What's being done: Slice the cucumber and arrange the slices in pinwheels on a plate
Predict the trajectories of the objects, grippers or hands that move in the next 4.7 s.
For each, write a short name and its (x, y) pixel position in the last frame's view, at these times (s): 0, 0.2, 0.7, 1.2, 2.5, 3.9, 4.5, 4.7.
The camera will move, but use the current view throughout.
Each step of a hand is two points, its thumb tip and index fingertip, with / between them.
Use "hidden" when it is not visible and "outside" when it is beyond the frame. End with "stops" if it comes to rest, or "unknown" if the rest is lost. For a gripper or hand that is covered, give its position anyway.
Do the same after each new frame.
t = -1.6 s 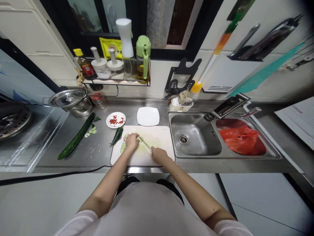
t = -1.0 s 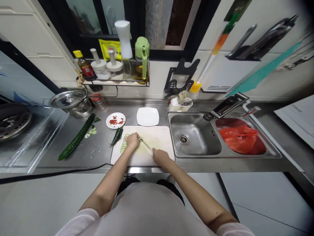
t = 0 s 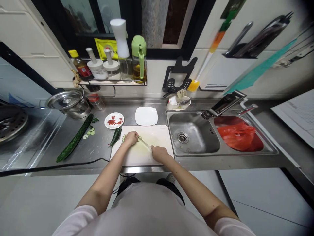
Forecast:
kitchen knife with black handle: (147, 146) (147, 145) (147, 145) (147, 145) (159, 146) (168, 142) (167, 139) (169, 144)
thin cucumber slice: (139, 138) (139, 138) (138, 139) (138, 139) (123, 151) stops
left hand: (136, 139)/(138, 137) (136, 140)/(138, 136) (136, 139)/(137, 138) (136, 139)/(137, 138) (122, 150)/(121, 151) (136, 131)/(135, 128) (137, 123)/(136, 121) (137, 123)/(137, 121)
right hand: (155, 151)/(152, 150) (155, 151)/(152, 150) (154, 151)/(152, 150) (154, 151)/(151, 150) (163, 149)/(163, 150) (169, 144)/(172, 143) (169, 139)/(173, 138) (163, 124)/(165, 123)

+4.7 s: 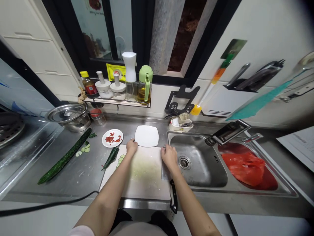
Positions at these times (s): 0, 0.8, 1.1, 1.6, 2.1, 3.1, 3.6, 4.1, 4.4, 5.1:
white square plate: (147, 136) (147, 137) (146, 150) (143, 165) stops
thin cucumber slice: (114, 177) (114, 177) (114, 177) hidden hidden (116, 178) (122, 174) (137, 171) (139, 168) (142, 164)
left hand: (135, 143)/(136, 140) (134, 145)/(135, 143) (131, 160)/(132, 156) (127, 177)/(128, 173) (126, 179)/(128, 175) (113, 182)/(111, 181) (122, 175)/(119, 176) (137, 173)/(134, 170) (135, 167)/(134, 168) (143, 163)/(140, 156)
right hand: (163, 148)/(165, 146) (158, 142)/(159, 144) (159, 158)/(159, 159) (157, 174)/(158, 175) (157, 176)/(158, 177) (160, 177)/(160, 177) (157, 175)/(156, 173) (140, 169)/(137, 167) (141, 167)/(140, 169) (144, 164)/(143, 167)

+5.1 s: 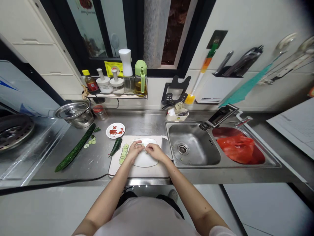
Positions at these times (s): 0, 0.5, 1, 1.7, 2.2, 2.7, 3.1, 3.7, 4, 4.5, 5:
thin cucumber slice: (144, 148) (145, 145) (144, 145) (144, 142) stops
thin cucumber slice: (121, 161) (121, 161) (121, 161) (121, 161) (121, 161) (121, 161) (121, 161) (121, 161) (121, 161) (122, 161) (137, 150)
left hand: (145, 146)/(142, 142) (143, 145)/(143, 142) (142, 145)/(143, 144) (142, 142)/(144, 141) (143, 141)/(144, 140) (142, 141)/(144, 140) (142, 141)/(144, 140) (132, 157)/(133, 154) (123, 163)/(120, 160) (121, 162)/(120, 161) (136, 148)/(134, 145)
right hand: (146, 148)/(146, 151) (147, 147)/(147, 148) (146, 149)/(146, 149) (146, 147)/(145, 145) (146, 146)/(145, 144) (146, 146)/(145, 144) (146, 147)/(145, 145) (154, 154)/(153, 154) (154, 158)/(152, 157) (154, 159)/(152, 158) (148, 149)/(147, 146)

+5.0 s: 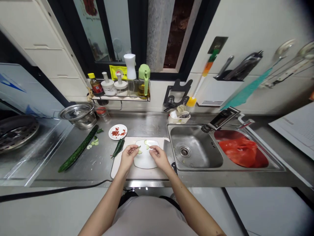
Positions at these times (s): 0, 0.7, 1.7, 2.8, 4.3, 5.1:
thin cucumber slice: (139, 151) (144, 149) (145, 151) (146, 143) stops
left hand: (139, 149)/(137, 147) (139, 145)/(140, 147) (146, 149)/(144, 148) (142, 145)/(143, 144) (145, 144)/(144, 144) (143, 143)/(144, 143)
right hand: (150, 150)/(149, 148) (146, 146)/(145, 148) (146, 150)/(148, 152) (149, 143)/(148, 143) (150, 142)/(151, 141) (150, 143)/(152, 143)

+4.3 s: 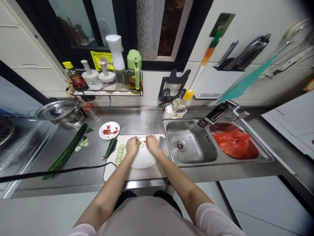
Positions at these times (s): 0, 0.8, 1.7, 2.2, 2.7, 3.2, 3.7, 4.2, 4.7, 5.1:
thin cucumber slice: (118, 161) (118, 161) (118, 161) (118, 162) (120, 160) (126, 156) (134, 154) (135, 147) (138, 145) (139, 146)
left hand: (139, 142)/(138, 142) (138, 142)/(138, 141) (117, 162)/(114, 160) (117, 163)/(115, 163) (118, 161)/(118, 162) (125, 157)/(121, 156) (133, 153)/(130, 152) (131, 145)/(135, 149) (138, 146)/(134, 139) (141, 147)/(137, 140)
right hand: (145, 140)/(146, 139) (145, 141)/(147, 140) (147, 157)/(148, 159) (149, 160)/(150, 162) (151, 160)/(151, 163) (147, 158)/(147, 160) (136, 151)/(134, 150) (138, 147)/(137, 148) (141, 148)/(140, 149) (142, 148)/(142, 151)

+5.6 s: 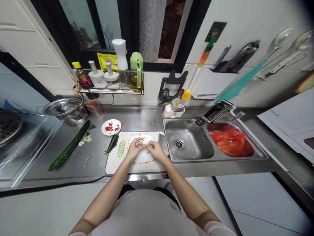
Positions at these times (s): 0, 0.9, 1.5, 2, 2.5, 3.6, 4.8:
thin cucumber slice: (145, 144) (149, 149) stops
left hand: (146, 145)/(143, 139) (146, 148)/(148, 146) (148, 147)/(149, 146) (148, 146)/(149, 145) (149, 146)/(149, 145) (149, 146)/(149, 145) (118, 155)/(115, 154)
right hand: (147, 146)/(147, 148) (152, 152)/(150, 150) (151, 152)/(151, 151) (152, 151)/(151, 151) (152, 151)/(151, 151) (152, 151)/(151, 151) (148, 156)/(147, 154)

